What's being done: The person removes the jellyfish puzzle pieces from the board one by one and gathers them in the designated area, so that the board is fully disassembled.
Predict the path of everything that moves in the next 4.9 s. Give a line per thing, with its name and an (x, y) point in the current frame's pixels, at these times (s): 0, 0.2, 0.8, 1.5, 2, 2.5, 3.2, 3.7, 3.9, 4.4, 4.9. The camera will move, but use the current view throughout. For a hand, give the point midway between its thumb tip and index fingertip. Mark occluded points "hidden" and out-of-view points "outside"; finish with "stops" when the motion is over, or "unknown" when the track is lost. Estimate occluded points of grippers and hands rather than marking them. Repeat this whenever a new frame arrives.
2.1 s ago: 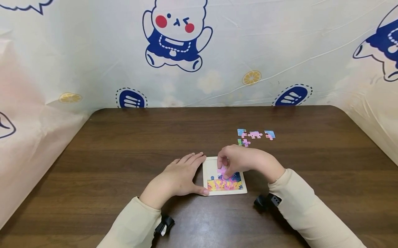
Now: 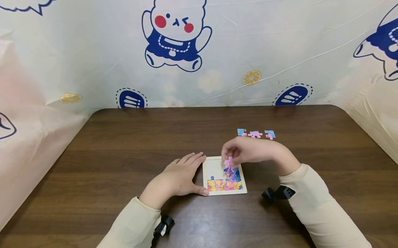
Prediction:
pink and purple puzzle piece: (229, 165) (236, 155) (250, 139) (258, 141) stops
right hand: (222, 164) (229, 155) (243, 138) (252, 137) (249, 141) (250, 141) (251, 139) (239, 144) (232, 154) (226, 172) (226, 175)

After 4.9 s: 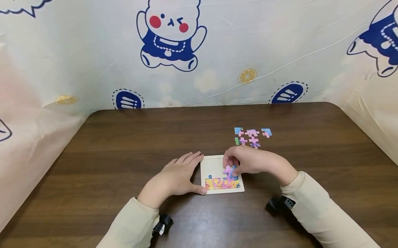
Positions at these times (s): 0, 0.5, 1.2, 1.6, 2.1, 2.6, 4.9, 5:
pink and dark blue edge puzzle piece: (231, 172) (231, 171) (232, 168) (236, 163) (245, 154) (255, 146) (268, 142) (268, 142)
right hand: (224, 173) (224, 173) (225, 170) (230, 164) (238, 155) (249, 145) (262, 141) (261, 141)

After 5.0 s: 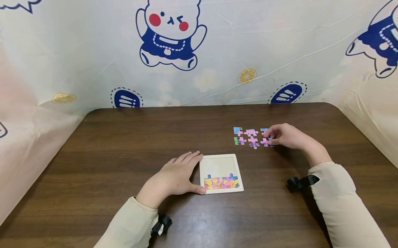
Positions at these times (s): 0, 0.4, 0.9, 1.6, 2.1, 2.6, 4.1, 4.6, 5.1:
yellow corner puzzle piece with blue tab: (209, 183) (209, 183) (209, 183) (209, 183) (209, 183) (209, 183) (212, 184) (211, 184) (222, 170)
right hand: (261, 140) (260, 139) (243, 140) (215, 160) (207, 178) (207, 181) (209, 178) (207, 179) (216, 163)

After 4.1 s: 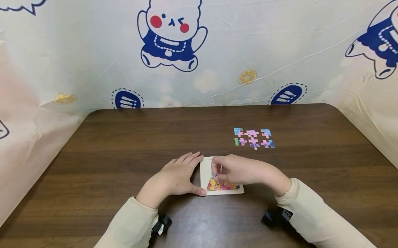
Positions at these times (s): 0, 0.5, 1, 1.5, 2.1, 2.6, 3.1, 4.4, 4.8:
yellow corner puzzle piece with blue tab: (213, 184) (212, 184) (222, 171) (235, 154) (243, 152) (243, 153) (243, 154) hidden (242, 152)
right hand: (210, 179) (208, 179) (217, 164) (231, 148) (240, 147) (239, 150) (238, 151) (221, 170) (219, 181)

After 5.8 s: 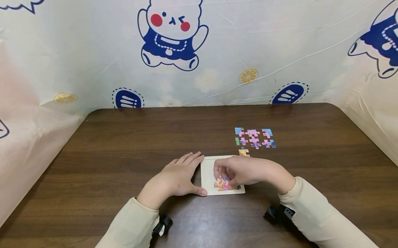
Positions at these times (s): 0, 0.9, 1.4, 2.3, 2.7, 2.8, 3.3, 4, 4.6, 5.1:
pink and yellow edge puzzle piece: (223, 183) (224, 182) (229, 173) (245, 153) (254, 151) (255, 152) stops
right hand: (219, 183) (220, 177) (225, 168) (239, 150) (247, 147) (248, 147) (252, 151) (250, 154) (243, 154) (238, 146)

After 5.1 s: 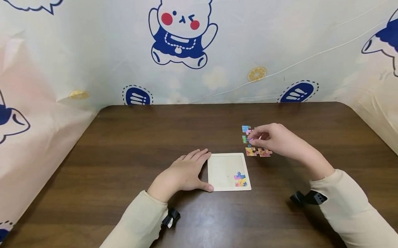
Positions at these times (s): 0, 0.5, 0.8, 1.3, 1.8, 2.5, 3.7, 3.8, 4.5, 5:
blue, pink and yellow corner puzzle piece: (240, 180) (240, 180) (240, 180) (240, 180) (240, 179) (241, 179) (249, 170) (253, 167) (273, 155) (280, 152)
right hand: (245, 144) (237, 157) (233, 165) (233, 177) (233, 179) (235, 179) (244, 169) (247, 165) (270, 152) (275, 150)

